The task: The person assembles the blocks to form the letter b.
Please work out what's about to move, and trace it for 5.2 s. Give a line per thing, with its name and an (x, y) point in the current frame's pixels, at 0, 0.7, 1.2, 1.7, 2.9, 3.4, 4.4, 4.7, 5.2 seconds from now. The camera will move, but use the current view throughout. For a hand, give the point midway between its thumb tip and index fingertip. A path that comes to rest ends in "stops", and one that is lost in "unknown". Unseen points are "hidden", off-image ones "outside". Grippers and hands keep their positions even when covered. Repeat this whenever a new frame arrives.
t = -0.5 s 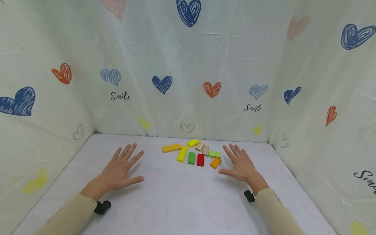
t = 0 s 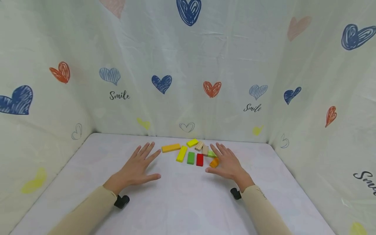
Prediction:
green block: (191, 158) (191, 158) (191, 158) (191, 158) (189, 164) (186, 169) (179, 173) stops
red block: (200, 160) (200, 160) (200, 160) (200, 160) (197, 169) (196, 173) (189, 182) (187, 184) (184, 186)
left hand: (157, 165) (178, 160) (188, 158) (190, 159) (189, 167) (186, 173) (178, 177) (176, 177) (175, 175)
right hand: (207, 159) (196, 157) (194, 159) (196, 162) (194, 171) (192, 176) (185, 185) (182, 187) (180, 190)

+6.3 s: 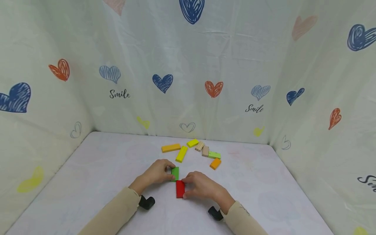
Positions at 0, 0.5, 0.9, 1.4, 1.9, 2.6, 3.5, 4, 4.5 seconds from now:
red block: (180, 189) (176, 189) (174, 189) (172, 189) stops
left hand: (173, 175) (172, 175) (173, 175) (170, 174) (169, 175) (169, 174) (168, 181) stops
right hand: (179, 191) (175, 191) (174, 192) (172, 191) (170, 191) (170, 191) (169, 192) (174, 182) (181, 158)

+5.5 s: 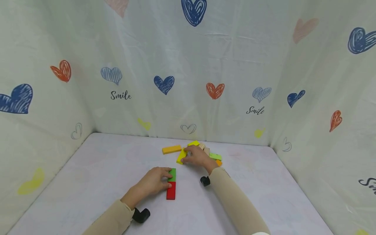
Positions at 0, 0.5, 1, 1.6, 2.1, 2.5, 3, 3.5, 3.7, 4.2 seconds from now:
green block: (172, 175) (172, 175) (173, 177) (173, 177) (173, 177) (173, 178) (174, 180) (173, 182) stops
red block: (171, 191) (171, 191) (171, 192) (171, 193) (172, 193) (172, 195) (172, 197) (172, 199) (172, 201) (173, 203)
long yellow block: (182, 157) (181, 158) (178, 160) (175, 161) (174, 161) (173, 162) (173, 164) (173, 165) stops
left hand: (170, 185) (170, 185) (170, 186) (170, 186) (170, 186) (171, 187) (171, 189) (171, 192) stops
right hand: (180, 156) (180, 159) (176, 162) (172, 163) (172, 164) (171, 165) (171, 166) (171, 168) stops

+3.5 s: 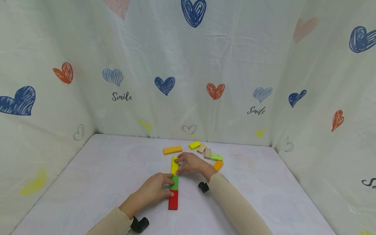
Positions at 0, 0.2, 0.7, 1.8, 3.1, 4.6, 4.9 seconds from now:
right hand: (172, 168) (172, 169) (173, 170) (173, 154) (174, 151) (176, 154) (176, 155)

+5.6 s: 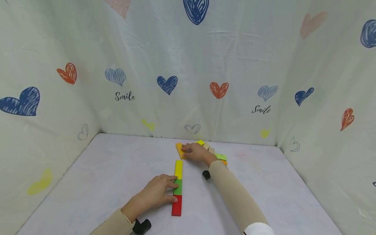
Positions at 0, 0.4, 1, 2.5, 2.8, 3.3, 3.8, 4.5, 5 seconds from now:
plain wooden block: (206, 147) (206, 147) (206, 147) (206, 147) (206, 147) hidden hidden (203, 150) (198, 158)
right hand: (179, 153) (179, 155) (179, 153) (177, 154) (177, 154) (180, 151) (196, 146) (201, 151) (197, 159)

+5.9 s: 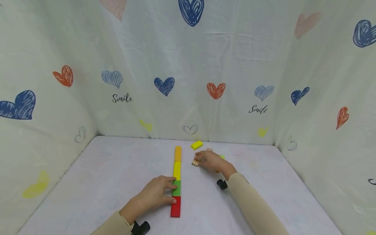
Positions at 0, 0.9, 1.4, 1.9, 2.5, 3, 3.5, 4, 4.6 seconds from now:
plain wooden block: (196, 162) (195, 163) (194, 165) (194, 167) (193, 171) (190, 175) (189, 176) stops
right hand: (195, 162) (194, 165) (194, 166) (194, 168) (192, 173) (190, 176) (188, 178) stops

